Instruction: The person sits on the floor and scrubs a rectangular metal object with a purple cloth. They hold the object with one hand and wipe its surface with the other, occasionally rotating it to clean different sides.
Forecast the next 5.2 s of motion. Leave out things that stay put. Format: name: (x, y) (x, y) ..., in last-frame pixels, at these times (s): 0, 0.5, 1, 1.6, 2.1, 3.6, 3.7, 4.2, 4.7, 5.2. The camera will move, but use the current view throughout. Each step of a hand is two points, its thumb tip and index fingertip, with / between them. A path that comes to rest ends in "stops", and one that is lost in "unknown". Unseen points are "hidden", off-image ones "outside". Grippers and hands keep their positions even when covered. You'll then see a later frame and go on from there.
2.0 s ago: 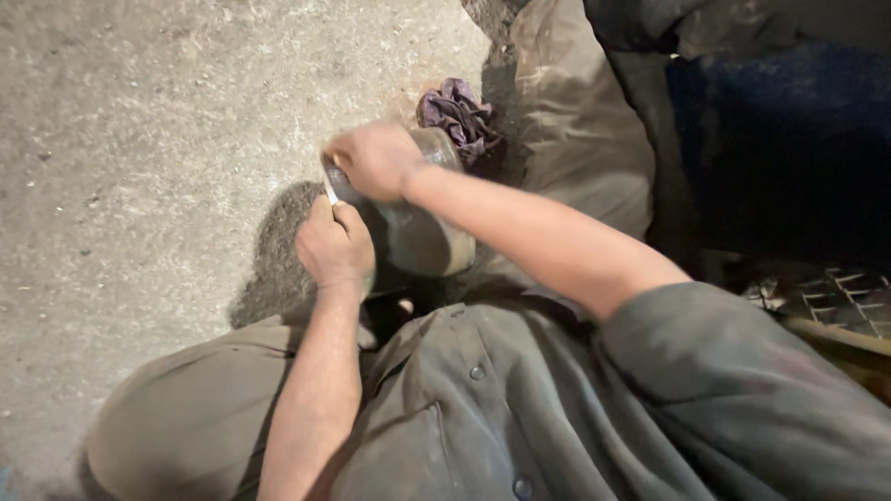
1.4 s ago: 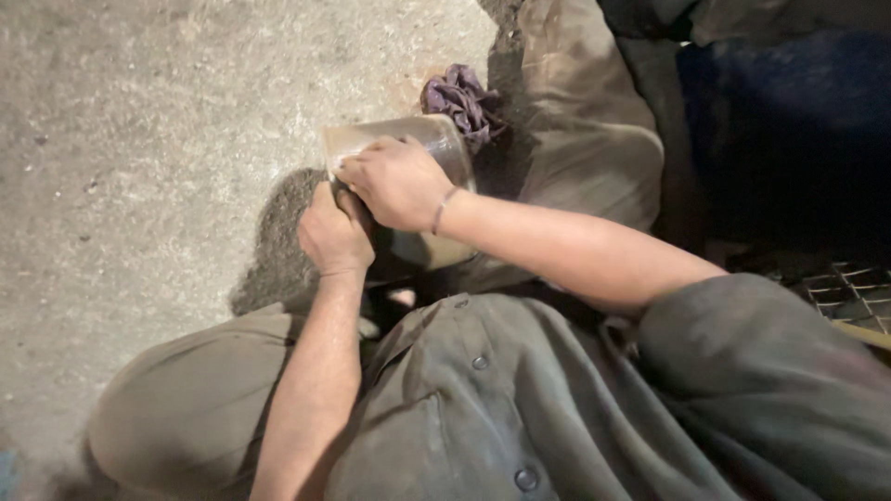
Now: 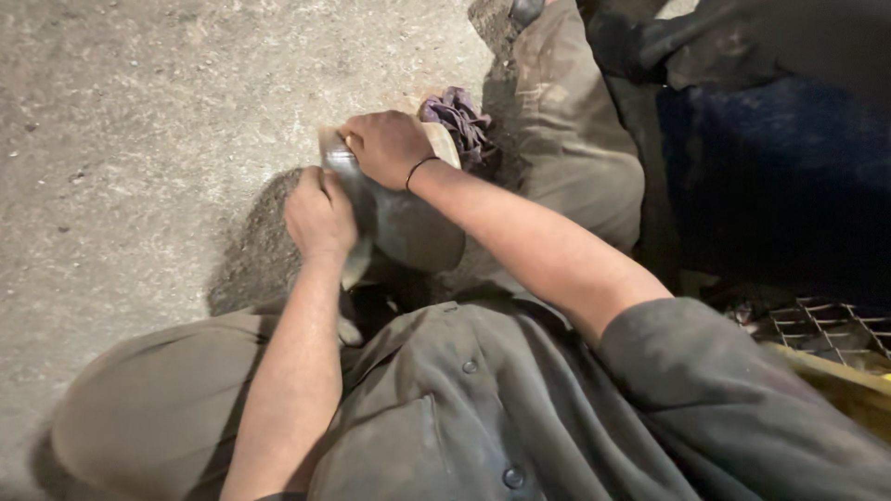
rusty metal cylinder: (393, 198) (392, 215) (398, 213) (357, 203) (367, 174) (366, 170) (367, 169) (368, 172) (364, 171) (367, 165)
brown sandpaper piece: (344, 138) (390, 161) (419, 149) (391, 196) (410, 179) hidden (399, 188) hidden hidden hidden
left hand: (330, 170)/(329, 179) (331, 178)/(330, 190) (335, 177)/(334, 191) (284, 204)/(303, 210) (290, 127)/(270, 145) (290, 127)/(283, 144) (292, 126)/(284, 146) (290, 128)/(283, 146) (289, 123)/(279, 140) (288, 120)/(279, 136)
right hand: (350, 144)/(344, 142) (403, 181)/(387, 159) (426, 159)/(418, 149) (392, 202)/(376, 179) (414, 222)/(398, 189) (384, 191)/(367, 175) (396, 211)/(382, 202) (383, 209)/(370, 194) (372, 168)/(350, 161) (370, 146)/(343, 134)

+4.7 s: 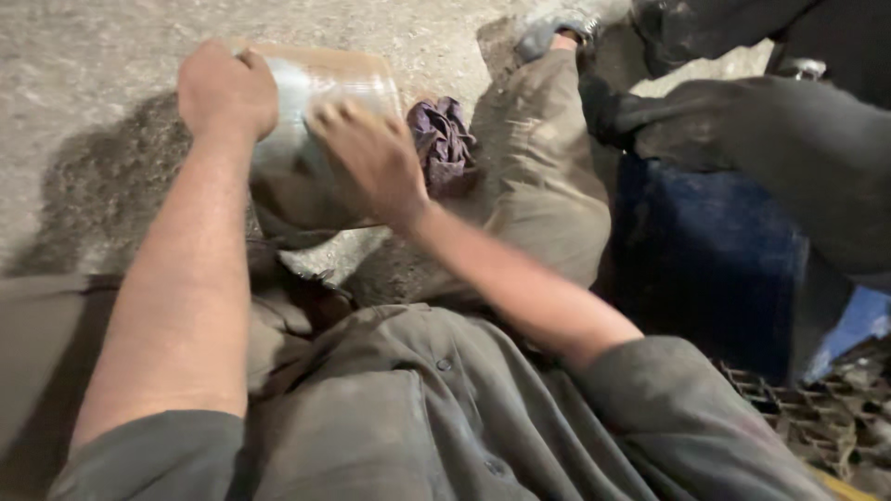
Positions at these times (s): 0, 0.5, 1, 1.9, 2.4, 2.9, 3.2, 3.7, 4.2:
left hand: (252, 53)/(233, 67) (253, 49)/(235, 62) (262, 55)/(244, 67) (257, 47)/(239, 60) (263, 49)/(248, 62) (263, 56)/(247, 66) (275, 54)/(258, 68) stops
right hand: (331, 134)/(307, 114) (337, 110)/(311, 84) (323, 72)/(321, 70) (352, 103)/(341, 94) (338, 171)/(332, 144) (324, 169)/(323, 147) (348, 75)/(348, 80) (352, 54)/(353, 62) (335, 51)/(337, 64)

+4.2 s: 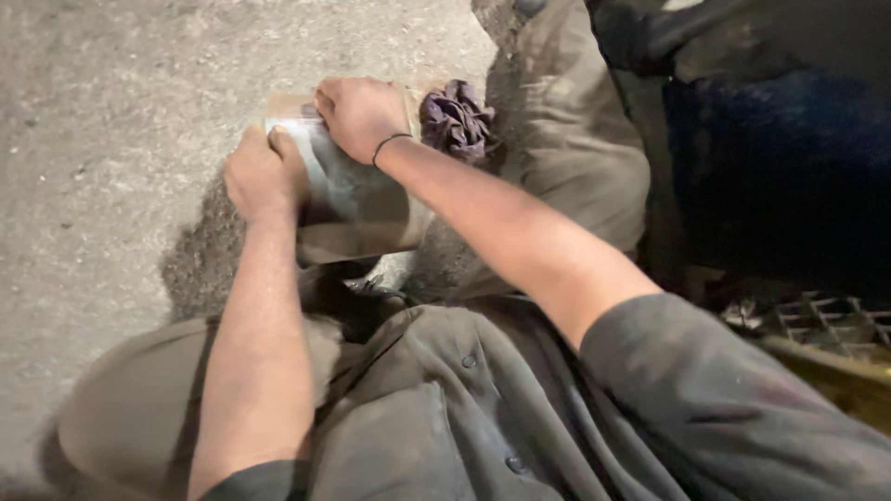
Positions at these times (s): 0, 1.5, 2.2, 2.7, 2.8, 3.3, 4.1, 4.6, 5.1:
brown sandpaper piece: (317, 106) (383, 159) (407, 104) (396, 115) (396, 115) (405, 118) (387, 160) (374, 164) (385, 173)
left hand: (279, 131)/(271, 143) (295, 131)/(291, 150) (294, 140)/(288, 152) (291, 140)/(282, 154) (288, 136)/(282, 152) (290, 127)/(285, 143) stops
right hand: (323, 102)/(330, 112) (396, 174)/(391, 166) (403, 90)/(410, 102) (392, 109)/(399, 114) (396, 115)/(401, 118) (411, 119)/(410, 130) (395, 171)/(391, 161) (388, 174)/(381, 166) (383, 206)/(374, 189)

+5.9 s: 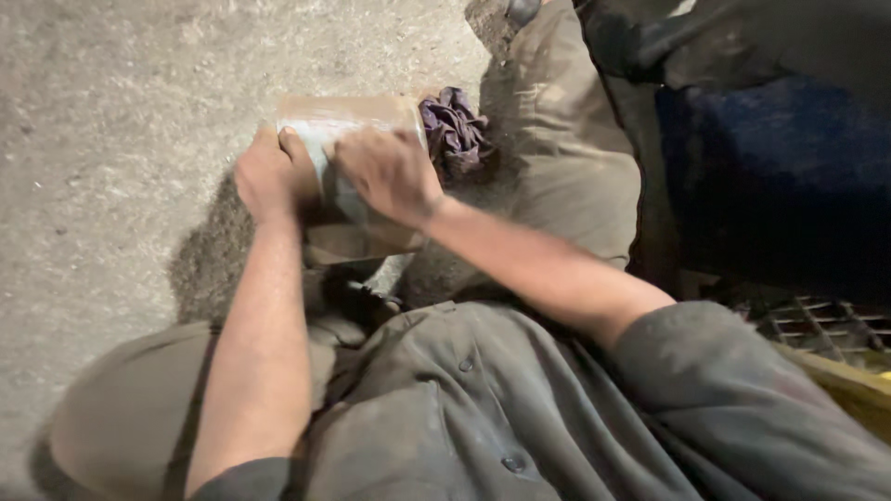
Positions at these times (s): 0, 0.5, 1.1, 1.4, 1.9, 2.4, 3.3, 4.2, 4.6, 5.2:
rusty metal cylinder: (356, 178) (372, 185) (387, 197) (394, 199) (385, 193) (385, 189) (385, 186) (386, 176) (380, 181) (385, 186)
brown sandpaper piece: (336, 150) (435, 117) (472, 130) (448, 135) (445, 126) hidden hidden hidden hidden hidden
left hand: (289, 130)/(284, 144) (350, 140)/(309, 115) (377, 141)/(352, 121) (359, 146)/(350, 135) (351, 130)/(297, 118) (314, 122)/(299, 129) (316, 132)/(306, 142) (322, 127)/(306, 130) (320, 133)/(310, 133) (321, 126)/(314, 128)
right hand: (343, 159)/(352, 165) (458, 96)/(452, 102) (496, 102)/(473, 109) (436, 138)/(451, 113) (436, 139)/(441, 114) (420, 149)/(418, 132) (395, 136)/(397, 119) (408, 168)/(385, 142) (400, 145)/(397, 124) (407, 154)/(393, 130)

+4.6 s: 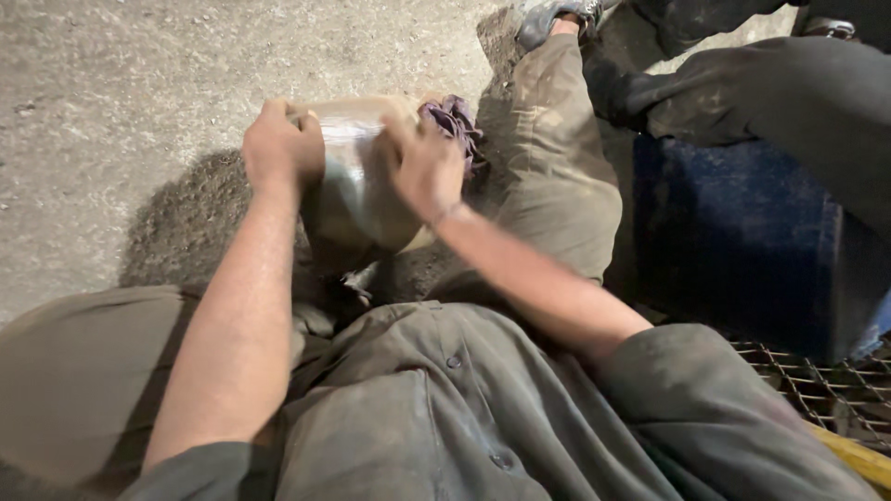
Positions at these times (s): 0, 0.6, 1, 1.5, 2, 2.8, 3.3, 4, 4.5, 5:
brown sandpaper piece: hidden hidden hidden hidden (418, 108) (422, 146) (426, 142) (417, 99) (426, 100) (427, 103)
left hand: (306, 119)/(298, 117) (309, 112)/(302, 113) (302, 114)/(300, 113) (306, 113)/(302, 113) (301, 117)/(301, 120) (311, 118)/(302, 110) (306, 110)/(303, 105) (296, 114)/(305, 122) (304, 106)/(306, 102) (303, 104)/(305, 101)
right hand: (383, 145)/(384, 124) (390, 157)/(380, 130) (367, 144)/(368, 131) (405, 113)/(407, 107) (414, 106)/(420, 96) (416, 146)/(421, 139) (421, 144)/(428, 134) (408, 98)/(419, 88) (418, 99)/(431, 83) (416, 104)/(432, 89)

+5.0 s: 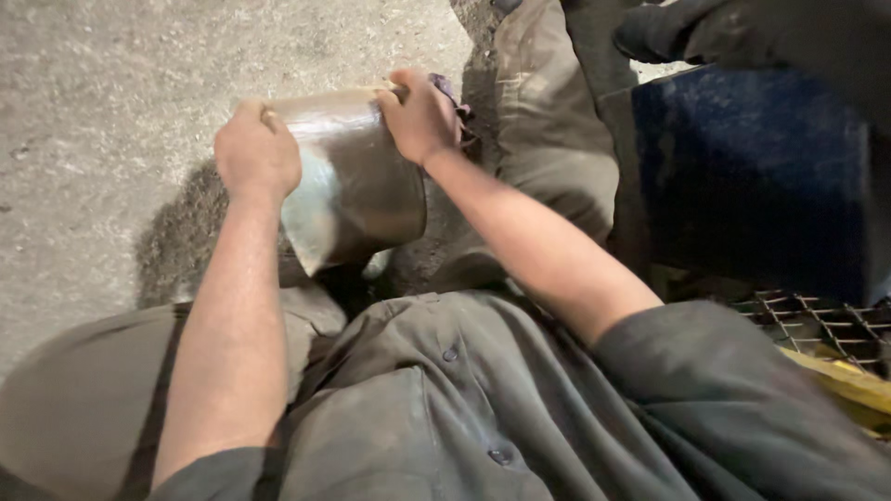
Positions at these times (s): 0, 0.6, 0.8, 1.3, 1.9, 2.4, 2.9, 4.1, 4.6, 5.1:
rusty metal cylinder: (348, 177) (346, 174) (348, 176) (354, 190) (389, 153) (363, 130) (353, 131) hidden hidden (372, 124)
brown sandpaper piece: (394, 92) (391, 85) (411, 94) (424, 172) (447, 88) (450, 122) (428, 101) hidden hidden hidden
left hand: (267, 115)/(270, 111) (269, 115)/(269, 111) (272, 116)/(267, 114) (417, 201)/(397, 166) (390, 197)/(380, 175) (337, 143)/(287, 133) (319, 134)/(310, 148) unknown
right hand: (382, 94)/(397, 76) (383, 84)/(395, 67) (404, 91)/(418, 85) (431, 155)/(431, 149) (456, 93)/(461, 40) (452, 117)/(452, 94) (422, 100)/(429, 96) outside outside (464, 51)/(476, 19)

